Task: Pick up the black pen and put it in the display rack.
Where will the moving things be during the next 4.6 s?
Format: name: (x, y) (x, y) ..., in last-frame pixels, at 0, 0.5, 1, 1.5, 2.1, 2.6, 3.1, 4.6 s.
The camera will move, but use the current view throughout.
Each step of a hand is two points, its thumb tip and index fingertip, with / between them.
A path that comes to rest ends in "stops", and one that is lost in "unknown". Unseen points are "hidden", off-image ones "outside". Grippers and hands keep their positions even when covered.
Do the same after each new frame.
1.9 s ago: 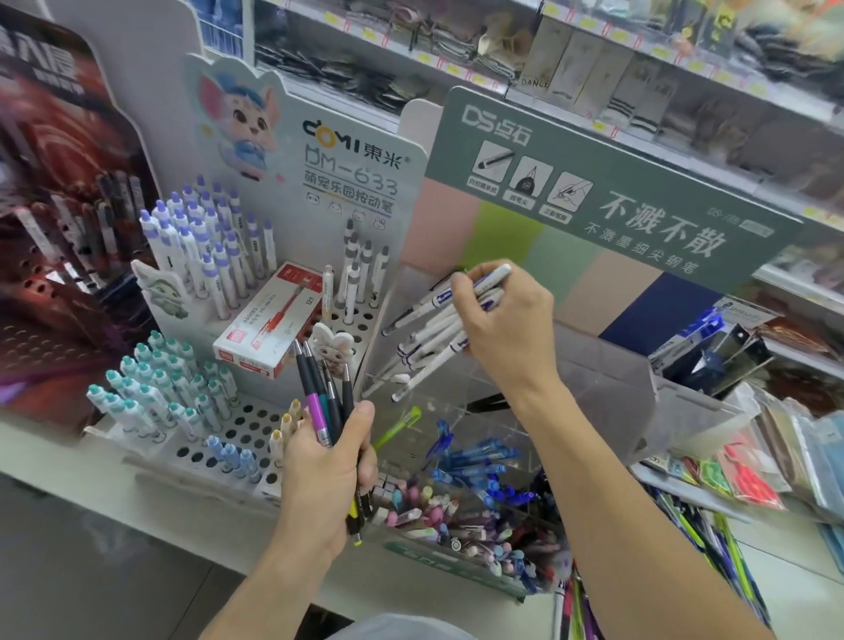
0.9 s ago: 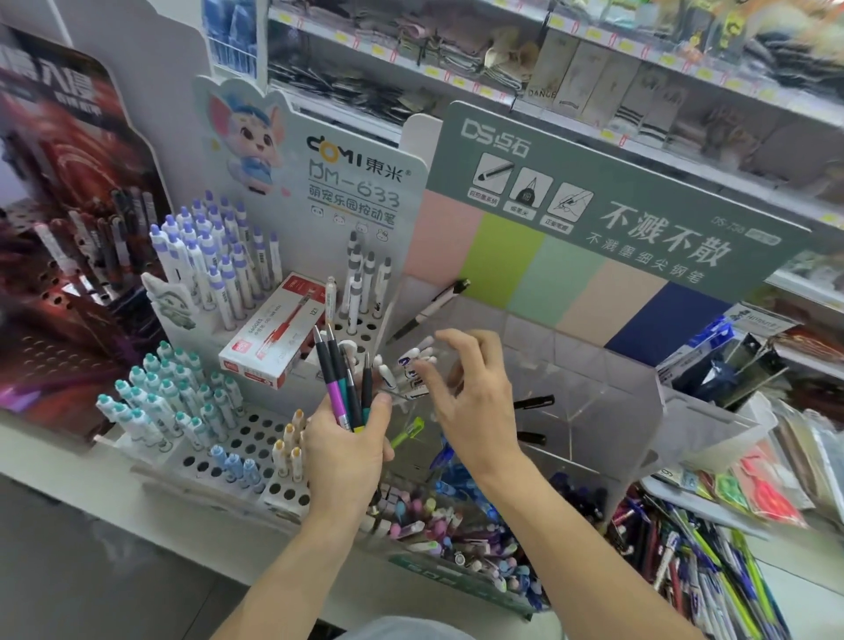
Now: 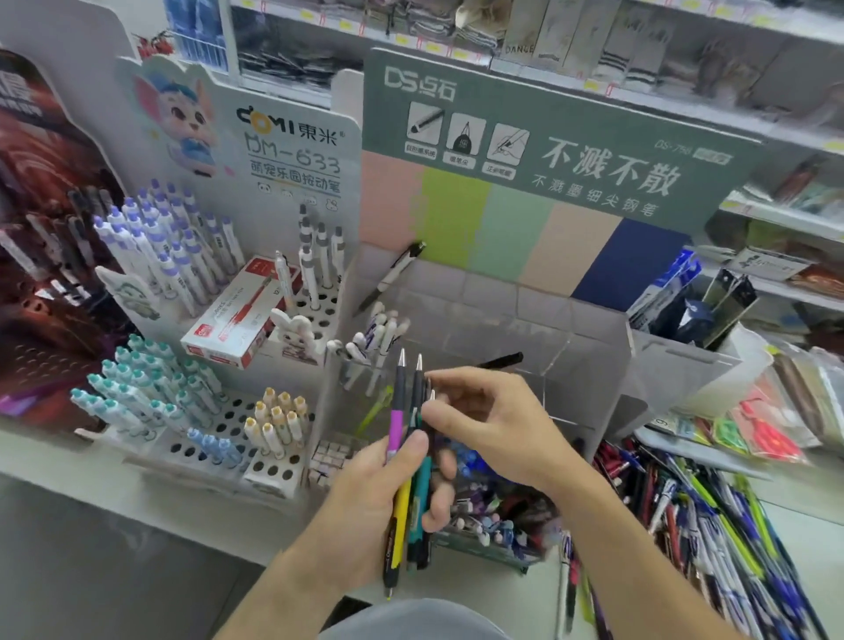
pair of teal pens: (419, 486) (527, 561) (586, 500) (510, 469) (498, 508) (513, 248) (501, 252) (448, 293)
purple and black pen: (396, 429) (512, 507) (516, 509) (471, 468) (447, 483) (389, 415) (400, 395) (534, 332)
yellow and black pen: (401, 515) (499, 604) (516, 590) (498, 578) (454, 507) (414, 479) (425, 451) (582, 346)
slim black pen: hidden hidden hidden hidden hidden (427, 456) (431, 412) (479, 374)
left hand: (431, 431)/(454, 461) (557, 526)/(571, 570) (543, 514)/(582, 566) (521, 468)/(537, 479) (512, 494)/(490, 510) (428, 419)/(456, 409) (434, 396)/(467, 381) (523, 361)/(491, 374)
right hand: (422, 407)/(417, 382) (548, 478)/(538, 472) (640, 464)/(629, 456) (555, 539)/(568, 530) (506, 442)/(497, 444) (564, 237)/(558, 234) (533, 249)/(522, 239) (564, 349)/(564, 326)

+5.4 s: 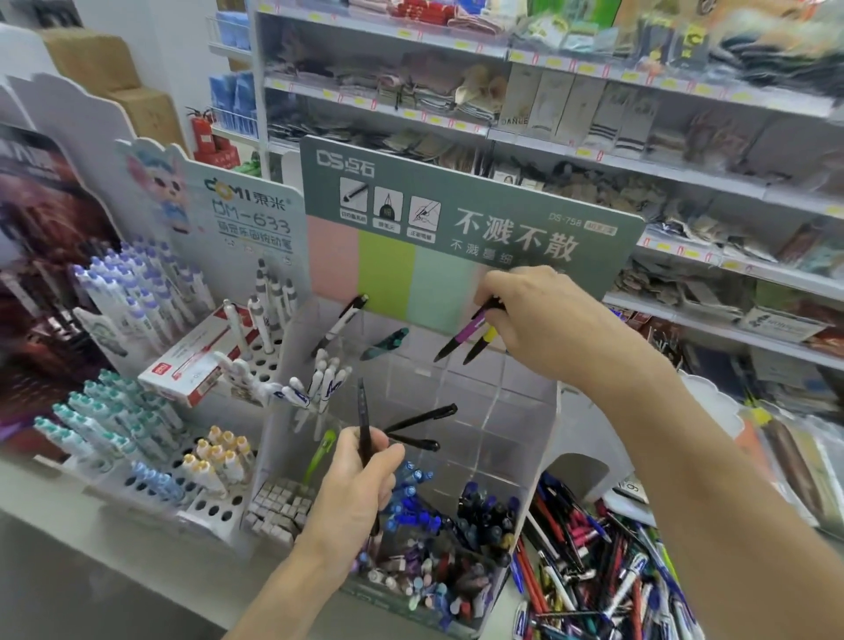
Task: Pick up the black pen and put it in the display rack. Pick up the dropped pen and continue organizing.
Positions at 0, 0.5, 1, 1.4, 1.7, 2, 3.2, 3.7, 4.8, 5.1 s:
purple and black pen: (467, 331) (428, 366) (428, 366) (428, 366) (428, 366) (428, 366) hidden hidden hidden hidden
yellow and black pen: (485, 338) (483, 367) (483, 365) (483, 365) (483, 365) (483, 365) hidden hidden hidden hidden
slim black pen: (365, 442) (398, 454) (416, 454) (416, 420) (422, 421) (428, 419) hidden hidden hidden hidden
left hand: (392, 445)/(384, 449) (408, 453)/(425, 432) (419, 453)/(412, 449) (418, 455)/(416, 405) (430, 439)/(427, 410) (433, 425)/(427, 404) outside outside outside outside
right hand: (493, 304)/(479, 299) (502, 350)/(508, 322) (443, 479)/(444, 468) (431, 425)/(438, 401) (442, 427)/(452, 416) (468, 449)/(472, 432) outside outside outside outside

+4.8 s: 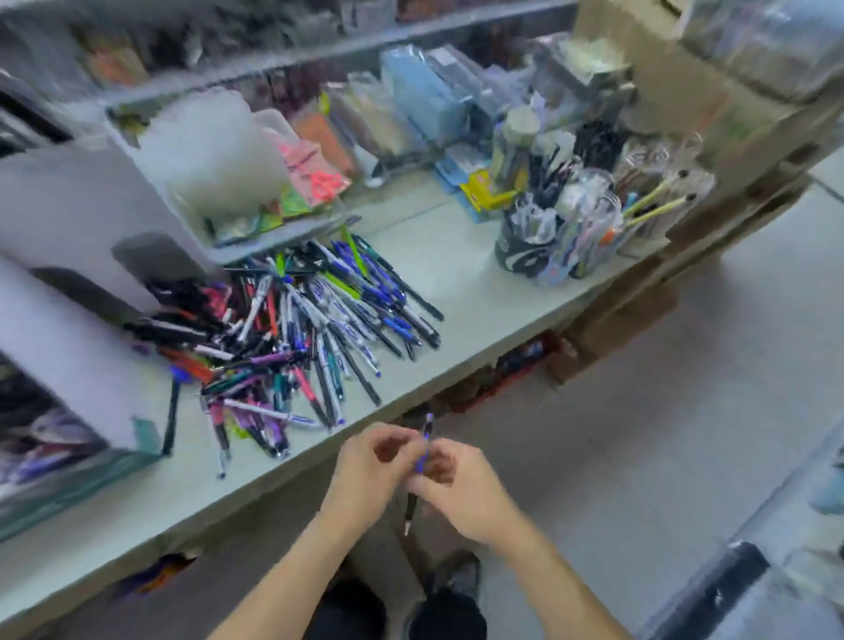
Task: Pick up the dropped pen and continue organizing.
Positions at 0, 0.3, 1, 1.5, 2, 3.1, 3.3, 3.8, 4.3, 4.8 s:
blue and black ballpoint pen: (418, 468) (421, 316) hidden hidden hidden hidden hidden hidden hidden hidden
bunch of black pens: hidden hidden hidden hidden hidden (367, 344) (360, 338) (358, 316) (348, 298) (344, 301)
bunch of white pens with blue ends: hidden hidden (341, 331) (341, 331) (342, 329) (335, 344) (333, 340) (297, 289) (331, 330) (330, 334)
pair of blue pens: hidden hidden hidden hidden hidden hidden hidden hidden (329, 281) (342, 311)
left hand: (422, 442)/(420, 441) (297, 379)/(265, 371) (295, 317)/(252, 314) (302, 304)/(297, 303) (316, 298)/(315, 301) (347, 295)/(355, 311) (336, 296)/(351, 308) (290, 237)/(304, 258) (342, 276)/(366, 285) (350, 289)/(364, 306)
right hand: (413, 489)/(409, 463) (415, 325)/(417, 327) (351, 292)/(367, 274) (331, 304)/(363, 274) (342, 307)/(356, 288) (326, 321)/(313, 330) (337, 330)/(343, 334) (356, 320)/(343, 326) (341, 279)/(348, 275) (333, 260)/(339, 263)

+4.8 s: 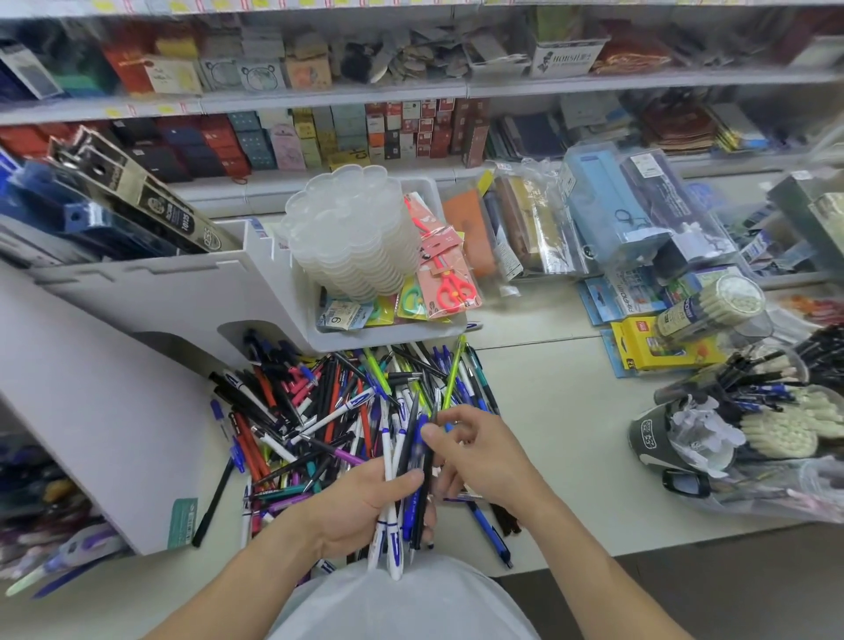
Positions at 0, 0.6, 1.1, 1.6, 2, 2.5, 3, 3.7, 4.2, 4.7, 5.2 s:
bunch of black pens: (419, 482) (425, 477) (399, 490) (361, 426) (351, 407) (246, 458) (191, 514) outside outside outside outside
bunch of white pens with blue ends: (390, 495) (389, 505) (359, 516) (275, 522) (233, 532) (186, 550) (111, 566) outside outside outside outside
pair of blue pens: (411, 495) hidden hidden (275, 514) (218, 532) (153, 594) (74, 533) outside outside outside outside
left hand: (430, 473)/(440, 490) (435, 494)/(451, 491) (392, 504)/(405, 518) (291, 485)/(298, 508) (254, 510)/(237, 518) (182, 482)/(192, 509) (117, 546)/(158, 531) outside outside outside outside
right hand: (423, 425)/(429, 419) (436, 405)/(434, 401) (408, 430)/(405, 429) (400, 393)/(390, 389) (391, 431)/(380, 421) (256, 544)/(258, 524) (140, 485)/(158, 452) outside outside outside outside

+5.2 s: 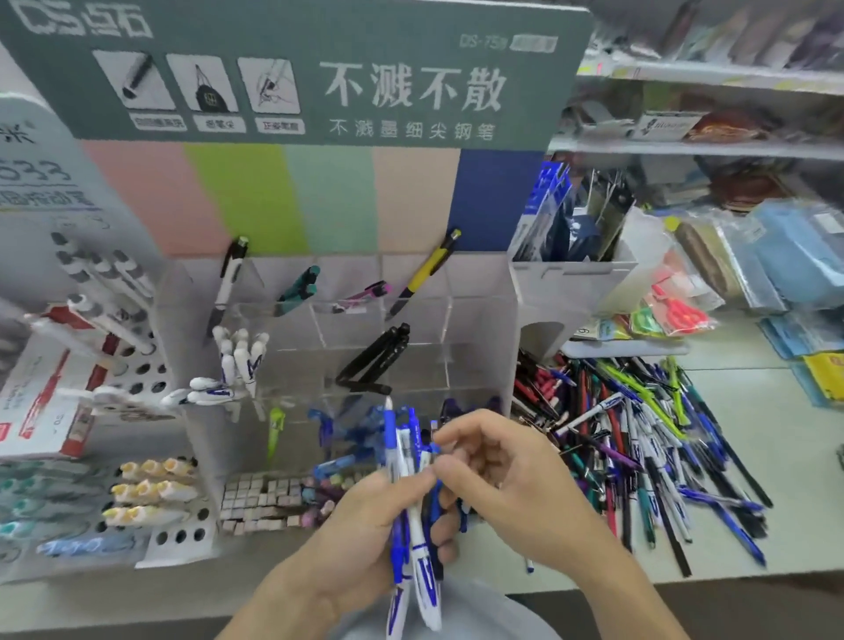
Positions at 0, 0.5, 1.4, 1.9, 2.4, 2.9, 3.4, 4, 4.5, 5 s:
bunch of white pens with blue ends: (411, 528) (422, 545) (422, 569) (429, 568) (485, 473) (370, 426) (370, 502) (350, 545) (256, 316) (204, 364)
pair of blue pens: (397, 508) (407, 525) (397, 534) (401, 547) (384, 528) (297, 462) (319, 451) (308, 475) (87, 476) (114, 442)
blue pen with black grip: hidden hidden (425, 624) (438, 621) (410, 544) (334, 470) (335, 468) (322, 496) (135, 473) (157, 443)
left hand: (448, 472)/(468, 487) (469, 518)/(478, 472) (432, 507)/(469, 532) (440, 507)/(474, 538) (416, 491)/(435, 518) (367, 422)/(389, 413) (376, 455)/(383, 491) (361, 500)/(368, 549) (177, 437)/(157, 426) (191, 406)/(164, 401)
right hand: (438, 461)/(435, 447) (438, 490)/(424, 440) (438, 512)/(447, 481) (441, 483)/(436, 475) (534, 422)/(523, 415) (423, 468)/(439, 461) (386, 422)/(389, 411) (348, 466)/(352, 465) (266, 300)/(261, 283) (186, 387)/(193, 325)

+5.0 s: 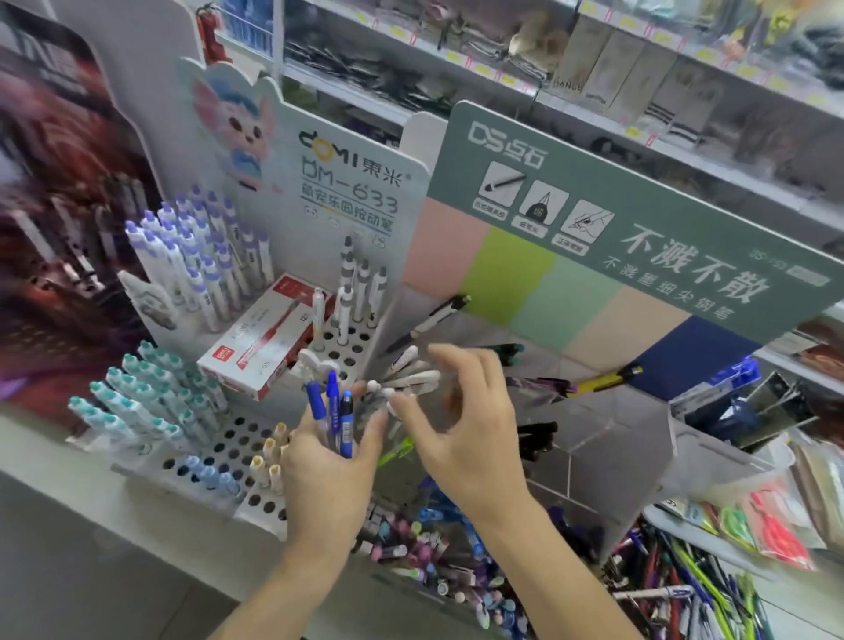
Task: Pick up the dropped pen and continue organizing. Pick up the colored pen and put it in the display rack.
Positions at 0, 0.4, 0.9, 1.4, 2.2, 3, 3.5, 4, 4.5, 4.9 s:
bunch of white pens with blue ends: (402, 379) (386, 370) (391, 384) stops
pair of blue pens: (326, 409) (337, 400) (393, 526) (455, 576) (435, 521) (440, 473) (438, 489) hidden hidden hidden
blue pen with black grip: (347, 425) (353, 423) (412, 524) (445, 587) (350, 519) (365, 508) (398, 486) (598, 440) (633, 425) (624, 424)
left hand: (385, 409)/(363, 394) (370, 412)/(374, 405) (435, 504)/(441, 518) (482, 585)/(489, 604) (414, 511)/(444, 513) (375, 529)/(404, 527) (409, 538)/(417, 509) (526, 480)/(519, 425) (555, 397)/(549, 354) outside
right hand: (397, 393)/(424, 349) (398, 385)/(404, 341) (420, 460)/(413, 428) (488, 515)/(493, 505) (488, 558)/(511, 562) (444, 467)/(441, 448) (448, 474)/(444, 441) (705, 462)/(699, 446) (716, 440)/(740, 430) outside

